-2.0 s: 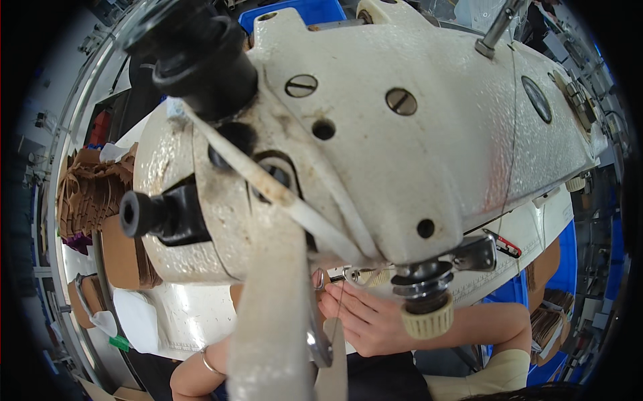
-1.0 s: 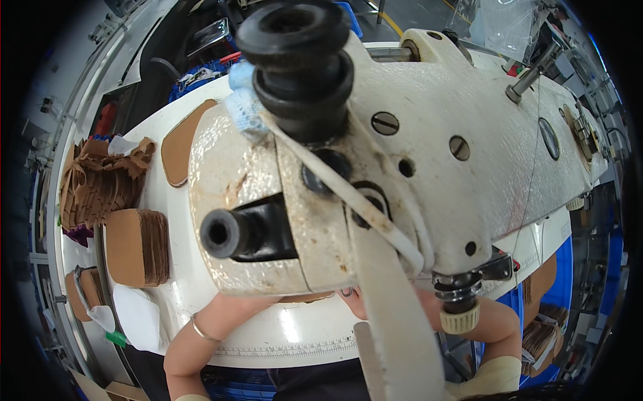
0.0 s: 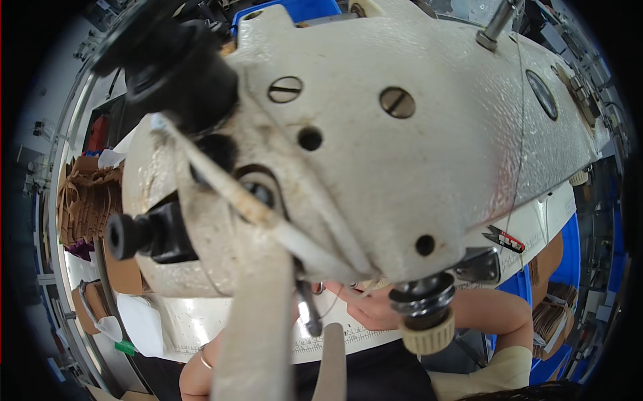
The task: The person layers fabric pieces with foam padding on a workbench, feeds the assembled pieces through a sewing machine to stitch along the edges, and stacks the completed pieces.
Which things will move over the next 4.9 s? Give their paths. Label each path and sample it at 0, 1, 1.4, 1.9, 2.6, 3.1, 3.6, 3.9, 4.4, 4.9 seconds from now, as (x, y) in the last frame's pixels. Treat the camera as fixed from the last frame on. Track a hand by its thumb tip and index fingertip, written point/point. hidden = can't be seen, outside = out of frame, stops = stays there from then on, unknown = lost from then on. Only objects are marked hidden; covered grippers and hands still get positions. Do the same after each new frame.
brown padded fabric piece: (310, 273) (284, 251) (282, 251) hidden hidden hidden hidden hidden hidden hidden
left hand: (288, 301)/(297, 286) (249, 270)/(246, 254) (247, 274)/(252, 259) (294, 302)/(303, 284) (264, 262)/(266, 251) (320, 284)/(323, 253) (290, 294)/(294, 257) (298, 290)/(304, 260) (302, 275)/(310, 259) (297, 277)/(302, 260)
right hand: (351, 301)/(339, 288) (373, 291)/(344, 279) (368, 288)/(346, 277) (361, 298)/(360, 291) (357, 285)/(340, 273) (349, 288)/(325, 274) (351, 275)/(333, 263) (353, 263)/(350, 255) stops

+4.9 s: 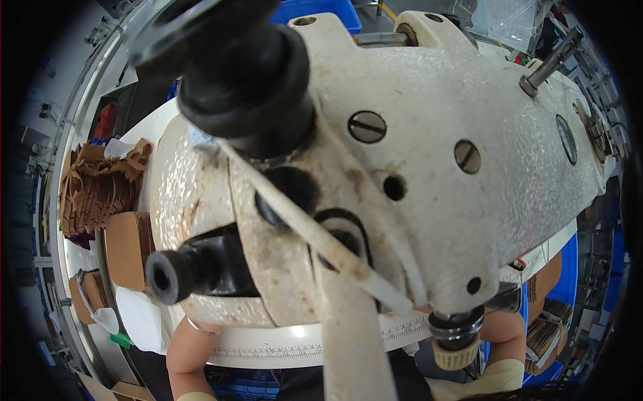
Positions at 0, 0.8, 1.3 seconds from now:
left hand: (301, 282)/(307, 266) (295, 295)/(310, 280) (304, 276)/(319, 260)
right hand: (355, 273)/(357, 264) (355, 279)/(352, 269) (340, 269)/(339, 260)

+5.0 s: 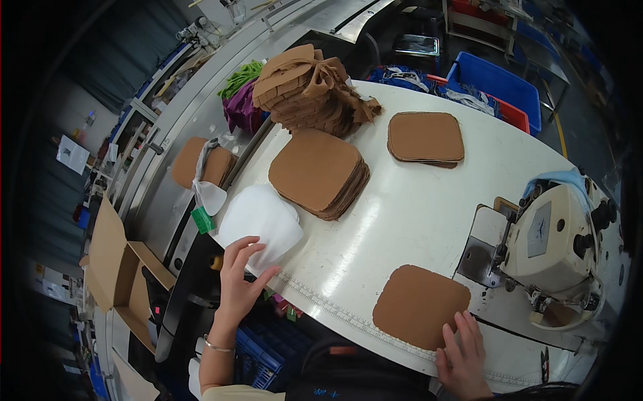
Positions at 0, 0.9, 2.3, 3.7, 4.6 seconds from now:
white foam padding sheet: (260, 227) (395, 321) (412, 303) (420, 307) (420, 306)
left hand: (272, 264)/(266, 253) (397, 356)/(414, 344) (378, 289)/(385, 279) unknown
right hand: (443, 349)/(446, 327) (423, 345)/(413, 323) (437, 361)/(440, 344) (440, 359)/(441, 347) (414, 339)/(439, 298)

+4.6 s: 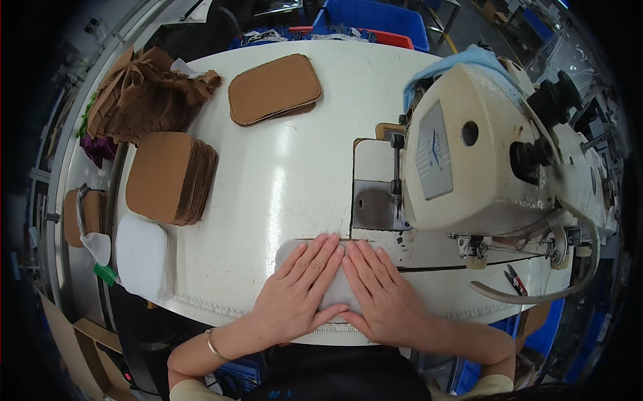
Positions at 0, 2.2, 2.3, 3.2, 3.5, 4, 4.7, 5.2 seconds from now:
left hand: (340, 304)/(337, 249) (343, 259)/(342, 248) (342, 260)/(343, 248) (337, 255)/(337, 242) (339, 255)/(338, 243) (347, 280)/(362, 264) (351, 241)/(375, 232) (344, 281)/(357, 265)
right hand: (343, 316)/(351, 265) (377, 318)/(367, 294) (377, 320)/(367, 295) (386, 318)/(379, 292) (385, 313)/(381, 291) (379, 302)/(380, 282) (371, 299)/(365, 272) (397, 296)/(392, 278)

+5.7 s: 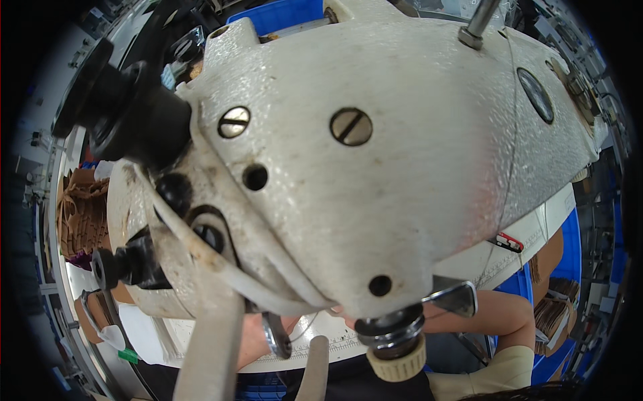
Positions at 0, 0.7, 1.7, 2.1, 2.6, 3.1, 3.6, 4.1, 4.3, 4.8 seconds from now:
left hand: (298, 307)/(307, 291) (236, 281)/(234, 262) (290, 312)/(308, 302) (290, 302)/(305, 291) (299, 303)/(310, 287) (301, 302)/(310, 287) (293, 297)/(301, 284) (292, 295)/(300, 280) stops
right hand: (353, 311)/(340, 300) (366, 294)/(335, 282) (353, 303)/(335, 297) (355, 278)/(342, 261) (342, 264)/(340, 255) (356, 285)/(354, 279) (343, 266)/(340, 258) (344, 265)/(340, 254) (343, 265)/(340, 254) (338, 269)/(334, 259)

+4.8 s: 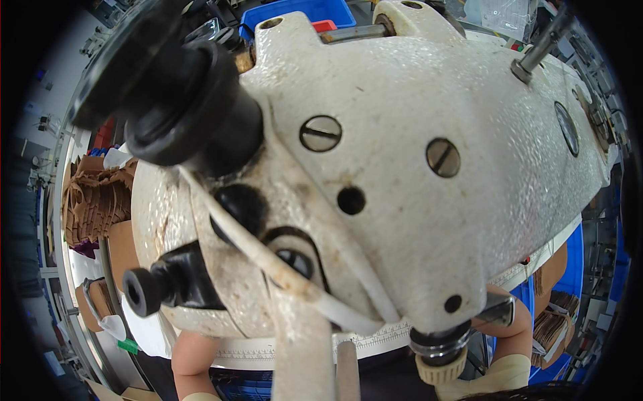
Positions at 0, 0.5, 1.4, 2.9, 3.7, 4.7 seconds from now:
brown rounded fabric piece: hidden hidden hidden (481, 218) (414, 255) (298, 303)
left hand: (305, 295)/(317, 279) (308, 300)/(324, 284) (306, 260)/(321, 242) (222, 180)/(191, 145) (270, 324)/(258, 290) (170, 347)/(165, 343)
right hand: (350, 271)/(346, 261) (349, 275)/(345, 264) (363, 275)/(348, 260) (385, 273)/(383, 267) (404, 281)/(407, 264) (351, 333)/(332, 317)

